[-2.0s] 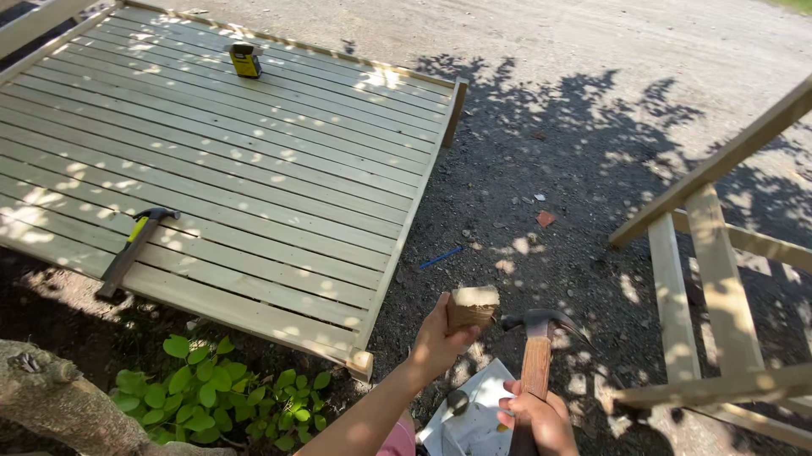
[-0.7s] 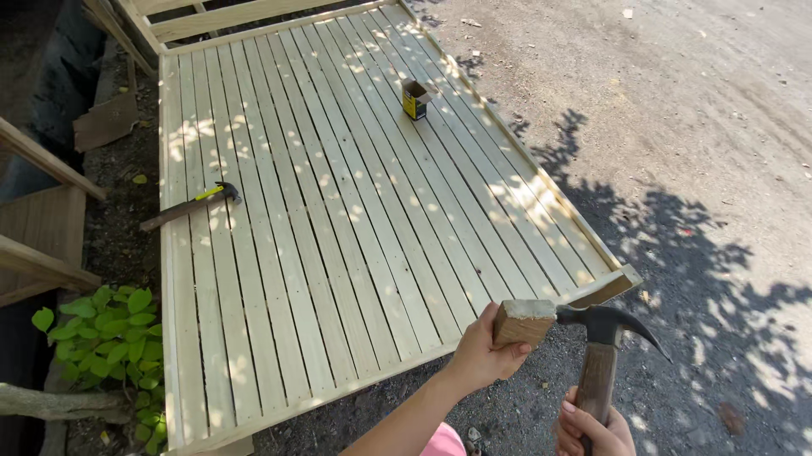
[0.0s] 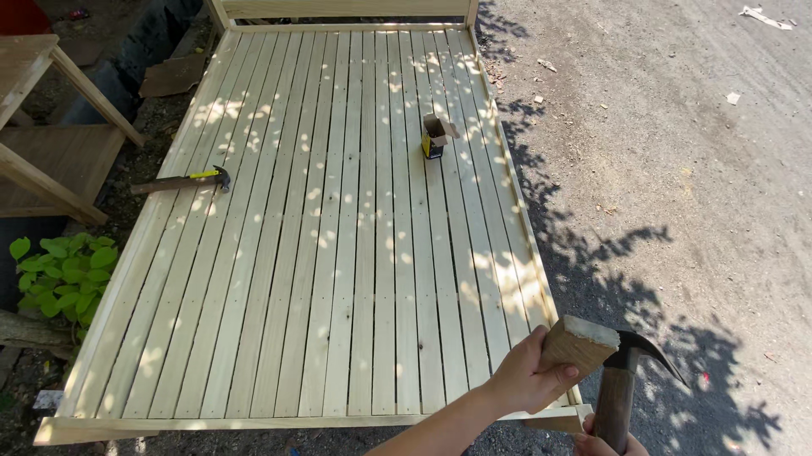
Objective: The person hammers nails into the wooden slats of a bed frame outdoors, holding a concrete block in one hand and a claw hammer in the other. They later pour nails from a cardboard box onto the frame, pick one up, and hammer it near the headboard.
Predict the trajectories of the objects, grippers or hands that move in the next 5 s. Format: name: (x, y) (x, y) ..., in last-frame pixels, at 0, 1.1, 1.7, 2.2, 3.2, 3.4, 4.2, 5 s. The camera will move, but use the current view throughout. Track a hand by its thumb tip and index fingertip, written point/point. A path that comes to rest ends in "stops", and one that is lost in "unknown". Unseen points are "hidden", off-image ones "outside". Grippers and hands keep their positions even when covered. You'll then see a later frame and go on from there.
claw hammer with brown wooden handle: (615, 395) (497, 352) (460, 377) (502, 378) (625, 290) (637, 260) (575, 130) (510, 28)
wedge-shaped wooden block: (577, 348) (487, 372) (435, 410) (481, 401) (654, 274) (652, 237) (566, 110) (451, 57)
left hand: (580, 374)/(562, 346) (508, 389)/(483, 366) (460, 441)/(441, 391) (514, 439)/(492, 387) (688, 292)/(660, 268) (682, 252)/(654, 233) (581, 114)/(566, 111) (459, 53)/(452, 59)
right hand: (583, 437)/(590, 427) (487, 397)/(488, 390) (445, 424)/(447, 417) (487, 426)/(490, 422) (624, 334)/(619, 326) (637, 302)/(632, 295) (576, 149)/(575, 149) (514, 39)/(512, 41)

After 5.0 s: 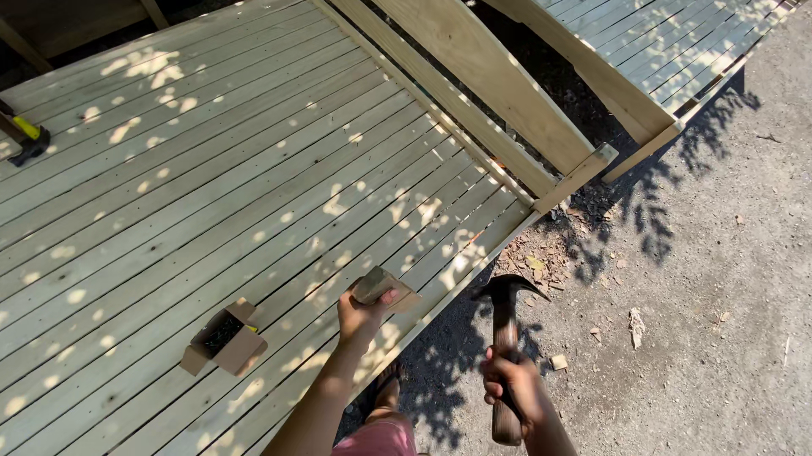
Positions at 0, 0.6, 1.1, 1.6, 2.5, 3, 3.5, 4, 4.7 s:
claw hammer with brown wooden handle: (505, 342) (495, 237) (483, 234) (478, 232) (475, 229) (472, 239) (454, 286) (474, 269) (487, 245)
wedge-shaped wooden block: (379, 289) (410, 262) (400, 262) (400, 261) (402, 256) (417, 255) (419, 259) (419, 263) (414, 255)
left hand: (393, 295)/(384, 289) (422, 260)/(413, 250) (410, 257)/(398, 249) (408, 257)/(398, 246) (411, 256)/(400, 246) (421, 255)/(413, 243) (421, 262)/(414, 251) (422, 265)/(417, 250) (421, 252)/(413, 240)
right hand: (484, 368)/(488, 362) (493, 259)/(492, 257) (488, 256)/(490, 253) (482, 253)/(483, 251) (482, 254)/(480, 250) (477, 263)/(479, 258) (467, 294)/(458, 281) (474, 284)/(477, 281) (484, 263)/(485, 261)

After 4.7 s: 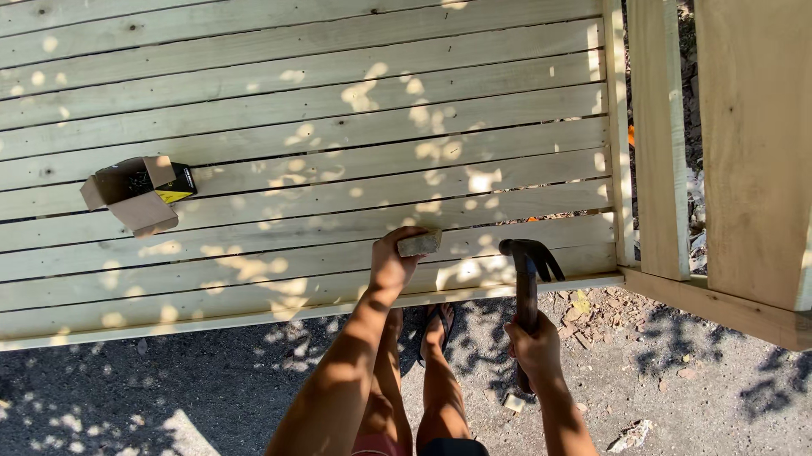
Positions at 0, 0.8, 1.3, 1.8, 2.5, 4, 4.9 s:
claw hammer with brown wooden handle: (527, 299) (511, 298) (510, 289) (489, 291) (521, 281) (514, 293) (497, 249)
wedge-shaped wooden block: (419, 243) (414, 225) (412, 232) (419, 228) (420, 230) (430, 231) (427, 228)
right hand: (501, 318)/(507, 316) (493, 315)/(498, 312) (487, 303)/(493, 304) (468, 297)/(474, 298) (497, 300)/(502, 300) (485, 318)/(492, 307) (477, 261)/(483, 265)

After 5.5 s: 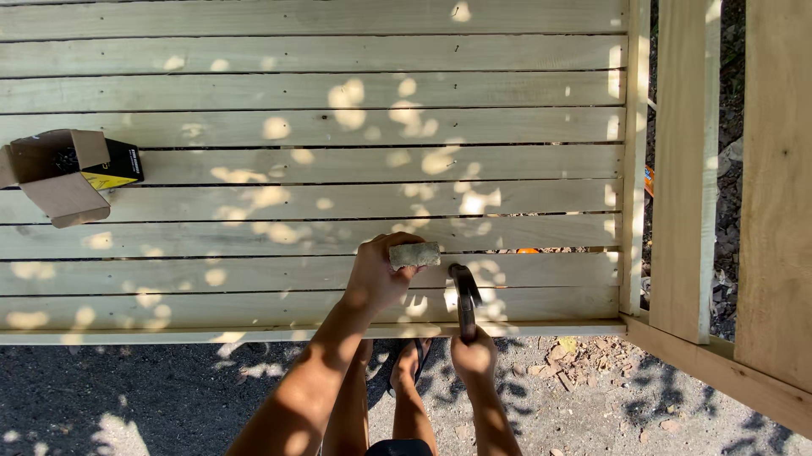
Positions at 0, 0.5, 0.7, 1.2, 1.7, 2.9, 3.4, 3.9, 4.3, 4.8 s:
claw hammer with brown wooden handle: (467, 310) (470, 322) (498, 339) (599, 325) (581, 325) (498, 326) (511, 319) (530, 321) (548, 293) (528, 294)
wedge-shaped wooden block: (414, 255) (413, 261) (434, 259) (540, 263) (551, 265) (399, 209) (394, 222) (441, 201) (466, 224) (468, 232)
left hand: (419, 262)/(421, 240) (420, 268)/(425, 248) (448, 274)/(449, 250) (547, 280)/(554, 264) (559, 281)/(561, 266) (409, 221)/(398, 203) (404, 231)/(404, 212) (455, 215)/(451, 194) (470, 235)/(470, 212) (463, 239)/(470, 220)
right hand: (458, 314)/(462, 310) (443, 333)/(447, 338) (474, 347)/(474, 349) (568, 332)/(570, 331) (552, 329)/(549, 333) (467, 337)/(469, 345) (480, 337)/(485, 342) (504, 344)/(509, 349) (527, 329)/(530, 339) (507, 338)/(509, 337)

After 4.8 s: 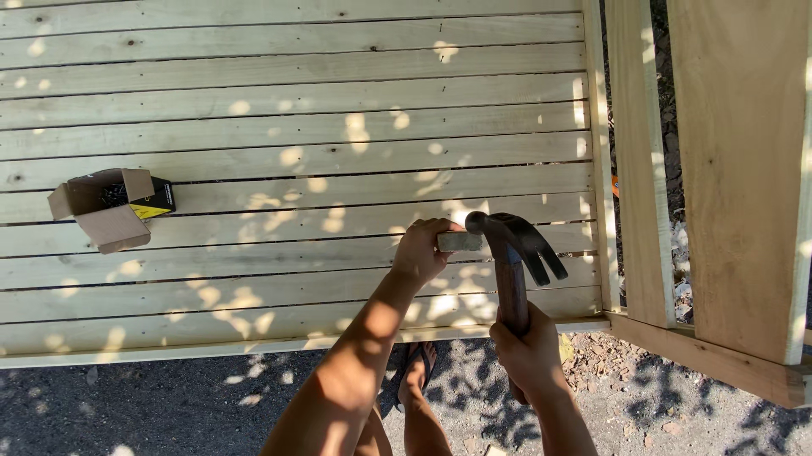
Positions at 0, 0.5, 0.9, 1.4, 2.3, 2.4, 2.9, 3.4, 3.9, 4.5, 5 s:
claw hammer with brown wooden handle: (511, 289) (481, 290) (510, 286) (474, 307) (504, 297) (486, 307) (471, 276) (472, 270) (480, 283) (432, 242) (419, 236)
wedge-shaped wooden block: (458, 241) (435, 235) (443, 234) (421, 230) (431, 217) (431, 217) (430, 215) (424, 220) (389, 202) (384, 172) (379, 160)
left hand: (454, 248)/(459, 230) (443, 242)/(443, 223) (438, 242)/(441, 222) (428, 241)/(423, 222) (434, 229)/(425, 212) (435, 228)/(426, 211) (433, 229)/(423, 209) (429, 232)/(424, 217) (401, 207)/(394, 195) (393, 183)/(390, 169) (389, 172)/(387, 161)
right hand: (496, 328)/(498, 327) (477, 326)/(483, 333) (491, 324)/(493, 328) (459, 327)/(460, 330) (470, 297)/(475, 294) (464, 300)/(470, 293) (468, 294)/(470, 285) (465, 291)/(466, 295) (468, 303)/(472, 307) (426, 284)/(430, 286) (419, 274)/(424, 278)

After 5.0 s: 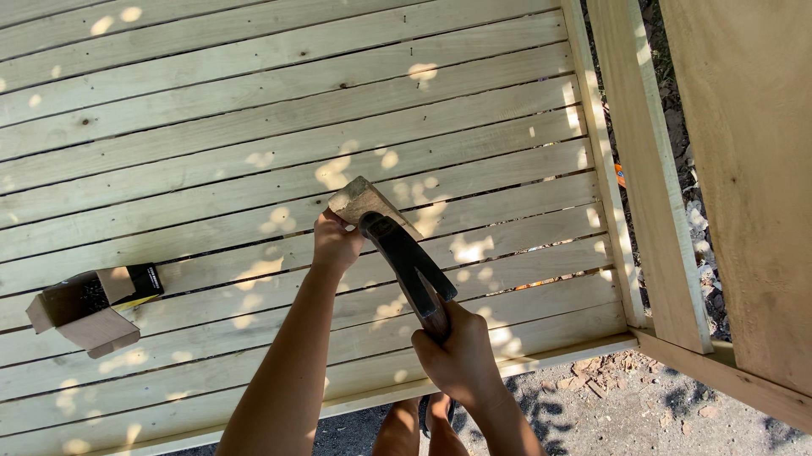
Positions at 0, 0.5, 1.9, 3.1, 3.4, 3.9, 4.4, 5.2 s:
claw hammer with brown wooden handle: (421, 289) (401, 294) (402, 317) (477, 300) (478, 308) (479, 297) (466, 266) (503, 284)
wedge-shaped wooden block: (365, 204) (401, 237) (399, 250) (384, 243) (384, 238) (383, 238) (384, 239) (398, 253)
left hand: (379, 215)/(374, 203) (394, 238)/(400, 237) (400, 252)/(399, 233) (392, 247)/(393, 231) (395, 243)/(390, 227) (394, 243)/(388, 226) (393, 244)/(386, 228) (405, 252)/(404, 234)
right hand: (427, 332)/(434, 335) (418, 337)/(419, 330) (409, 363)/(417, 355) (462, 332)/(465, 335) (469, 311)/(478, 310) (464, 281)/(467, 266) (462, 286)/(468, 278) (483, 298)/(489, 305)

